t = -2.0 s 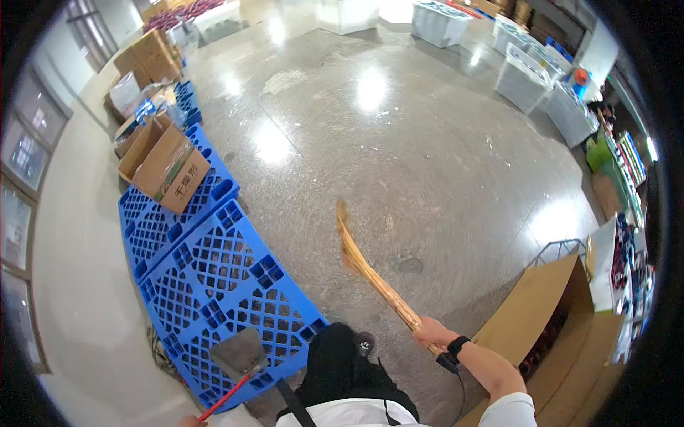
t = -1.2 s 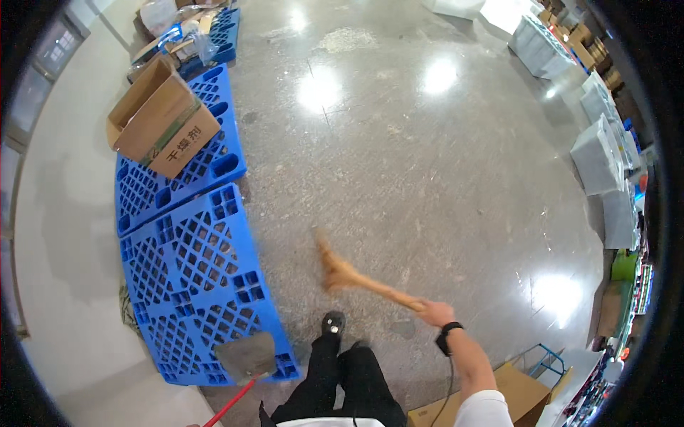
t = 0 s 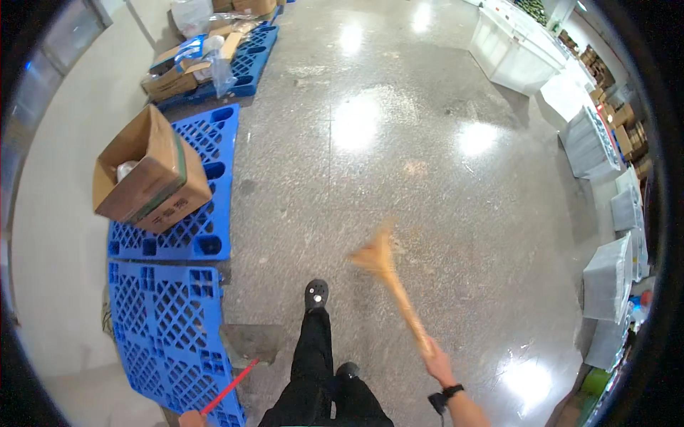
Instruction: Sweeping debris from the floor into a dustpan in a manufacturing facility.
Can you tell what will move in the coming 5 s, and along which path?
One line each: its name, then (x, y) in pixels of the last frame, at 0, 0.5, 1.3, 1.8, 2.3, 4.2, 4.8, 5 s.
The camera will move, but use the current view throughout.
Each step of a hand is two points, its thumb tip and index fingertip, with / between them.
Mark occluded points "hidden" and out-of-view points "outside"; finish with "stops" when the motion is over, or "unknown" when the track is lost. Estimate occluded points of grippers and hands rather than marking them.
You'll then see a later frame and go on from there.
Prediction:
straw broom: (393, 283) (404, 196) (334, 98) (453, 158) (474, 153) (568, 260) (538, 161) (555, 182)
metal dustpan with red handle: (253, 344) (248, 270) (272, 202) (300, 149) (345, 116) (498, 154) (498, 153) (502, 147)
left hand: (206, 415)/(196, 419) (197, 353)/(191, 362) (212, 258)/(205, 272) (262, 138)/(256, 147) (320, 117)/(312, 123) (492, 114)/(482, 113) (492, 126)/(488, 128) (502, 125)/(497, 126)
right hand: (423, 350)/(429, 336) (422, 243)/(427, 241) (351, 123)/(355, 123) (455, 186)/(462, 192) (476, 182)/(480, 185) (562, 269)/(560, 273) (543, 182)/(540, 183) (559, 206)/(558, 209)

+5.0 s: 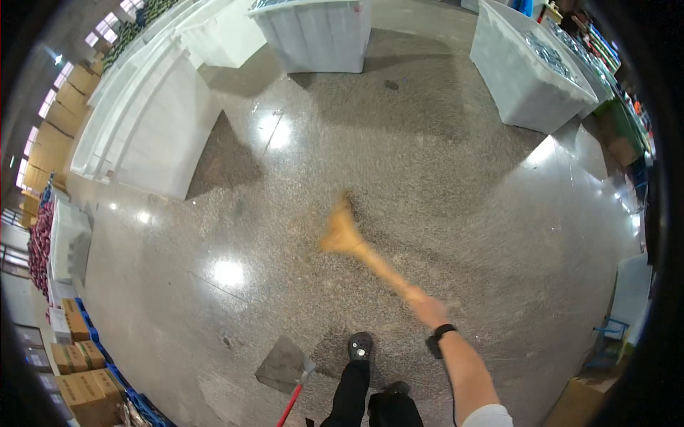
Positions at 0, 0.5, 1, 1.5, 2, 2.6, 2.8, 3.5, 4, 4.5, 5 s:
straw broom: (369, 256) (444, 289) (481, 274) (305, 212) (229, 142) (253, 77) (292, 72) (237, 65) (333, 79) (486, 115) (471, 77)
metal dustpan with red handle: (285, 366) (292, 372) (287, 370) (243, 303) (220, 228) (212, 178) (217, 161) (217, 122) (231, 106) (299, 78) (377, 84)
left hand: outside outside outside (253, 375)/(257, 383) (206, 297)/(216, 310) (187, 217)/(195, 225) (188, 195)/(193, 206) (176, 144)/(178, 151) (196, 124)/(194, 128) (240, 92)/(239, 95) (311, 73)/(310, 79)
right hand: (415, 303)/(418, 295) (478, 355)/(481, 344) (519, 318)/(521, 310) (367, 237)/(367, 228) (260, 146)/(263, 144) (273, 80)/(279, 81) (313, 75)/(320, 77) (255, 73)/(259, 72) (344, 94)/(353, 97) (484, 136)/(493, 140) (484, 101)/(487, 105)

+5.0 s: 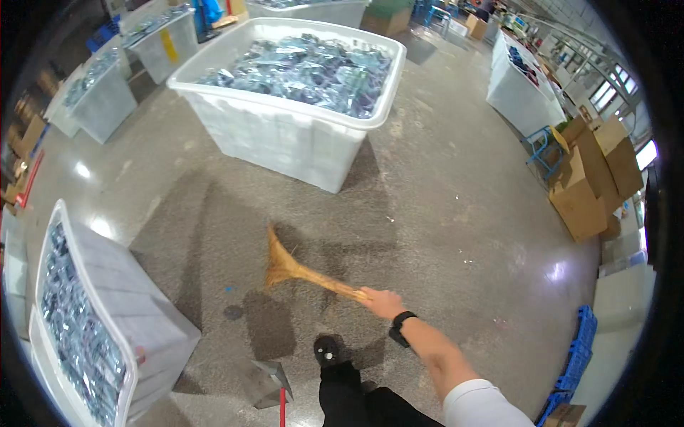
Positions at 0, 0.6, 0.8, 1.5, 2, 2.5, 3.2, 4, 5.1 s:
straw broom: (308, 275) (418, 307) (448, 313) (427, 204) (469, 177) (508, 323) (510, 277) (486, 262) (522, 204)
metal dustpan with red handle: (267, 384) (284, 348) (300, 346) (357, 268) (375, 222) (412, 213) (445, 212) (432, 179) (461, 183)
left hand: outside outside outside (348, 363)/(353, 370) (355, 259)/(351, 272) (389, 218)/(377, 229) (431, 208)/(420, 215) (410, 175)/(397, 179) (463, 188)/(455, 199)
right hand: (365, 302)/(365, 291) (479, 327)/(473, 317) (486, 311)/(479, 307) (454, 218)/(449, 214) (500, 234)/(501, 231) (487, 359)/(487, 363) (492, 287)/(495, 294) (461, 250)/(461, 254) (514, 213)/(512, 218)

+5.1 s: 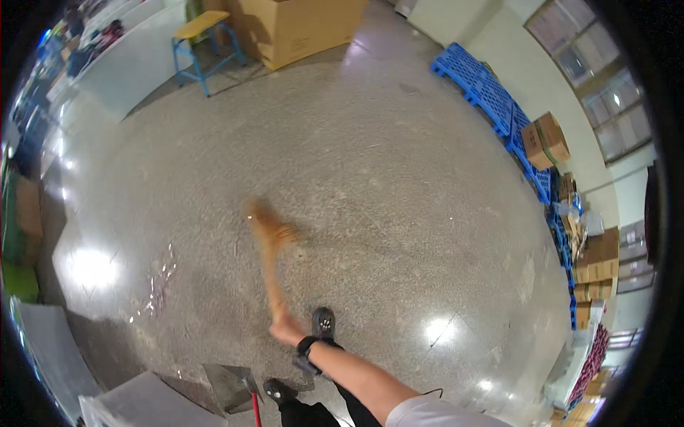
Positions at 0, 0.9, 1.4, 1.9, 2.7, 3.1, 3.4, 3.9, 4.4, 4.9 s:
straw broom: (269, 258) (482, 269) (446, 177) (484, 195) (411, 121) (303, 123) (309, 82) (219, 129) (300, 147) (146, 208)
metal dustpan with red handle: (232, 388) (283, 241) (364, 201) (395, 180) (278, 187) (272, 188) (247, 204) (222, 216) (229, 272) (205, 289)
left hand: outside (273, 335)/(274, 346) (351, 272)/(348, 286) (384, 236)/(379, 253) (303, 277)/(308, 287) (335, 250)/(344, 257) (330, 257)/(344, 264) (297, 255)/(310, 252) (309, 292)/(321, 288) (288, 296)/(292, 296)
right hand: (283, 320)/(289, 303) (459, 285)/(460, 288) (462, 236)/(465, 226) (468, 214)/(469, 217) (427, 163)/(427, 155) (355, 151)/(348, 147) (360, 111)/(352, 100) (265, 138)/(260, 131) (342, 143)/(343, 148) (179, 200)/(182, 203)

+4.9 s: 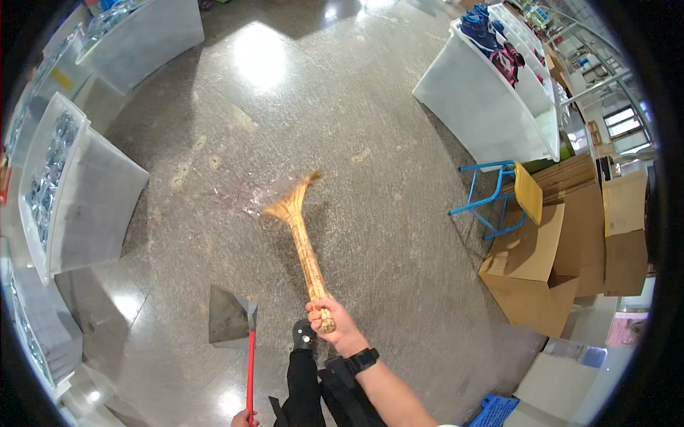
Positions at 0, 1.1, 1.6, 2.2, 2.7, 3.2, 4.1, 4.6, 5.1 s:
straw broom: (302, 243) (322, 299) (281, 200) (173, 246) (169, 156) (220, 138) (210, 89) (200, 30) (139, 71)
metal dustpan with red handle: (232, 315) (231, 334) (245, 370) (197, 317) (185, 290) (179, 243) (178, 142) (166, 172) (164, 138)
left hand: (250, 410)/(251, 420) (306, 414)/(316, 414) (329, 417)/(338, 417) (264, 357)/(278, 359) (254, 334)/(263, 330) (238, 270)/(246, 267) (215, 162)/(228, 163) (213, 172)/(227, 171) (194, 126)/(204, 122)
right hand: (316, 310)/(314, 300) (403, 310)/(391, 300) (331, 166)/(323, 163) (214, 211)/(206, 211) (208, 128)/(209, 128) (277, 93)/(271, 96) (249, 68)/(245, 72) (234, 15)/(233, 18) (157, 62)/(159, 65)

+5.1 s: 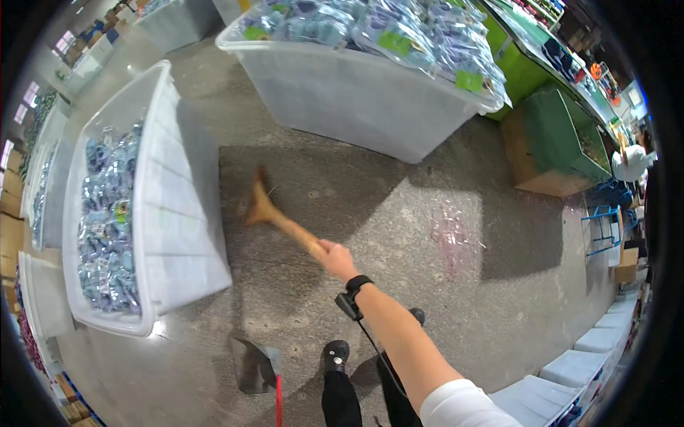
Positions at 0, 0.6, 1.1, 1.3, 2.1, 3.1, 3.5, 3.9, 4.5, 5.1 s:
straw broom: (283, 222) (497, 260) (527, 248) (525, 188) (523, 154) (560, 251) (588, 219) (572, 214) (593, 219) (613, 206)
metal dustpan with red handle: (256, 365) (301, 334) (375, 255) (401, 226) (430, 182) (514, 189) (531, 200) (529, 207) (557, 193) (579, 209)
left hand: outside outside (349, 373)/(354, 387) (378, 326)/(381, 344) (430, 231)/(434, 246) (520, 231)/(530, 239) (541, 241)/(549, 250) (542, 247)/(550, 251) (576, 235)/(582, 239) (597, 246)/(602, 250)
right hand: (317, 247)/(319, 242) (531, 316)/(527, 307) (550, 286)/(549, 277) (546, 232)/(542, 228) (541, 189)/(536, 189) (572, 279)/(569, 275) (595, 244)/(592, 243) (583, 235)/(579, 234) (604, 241)/(601, 239) (619, 224)/(616, 221)

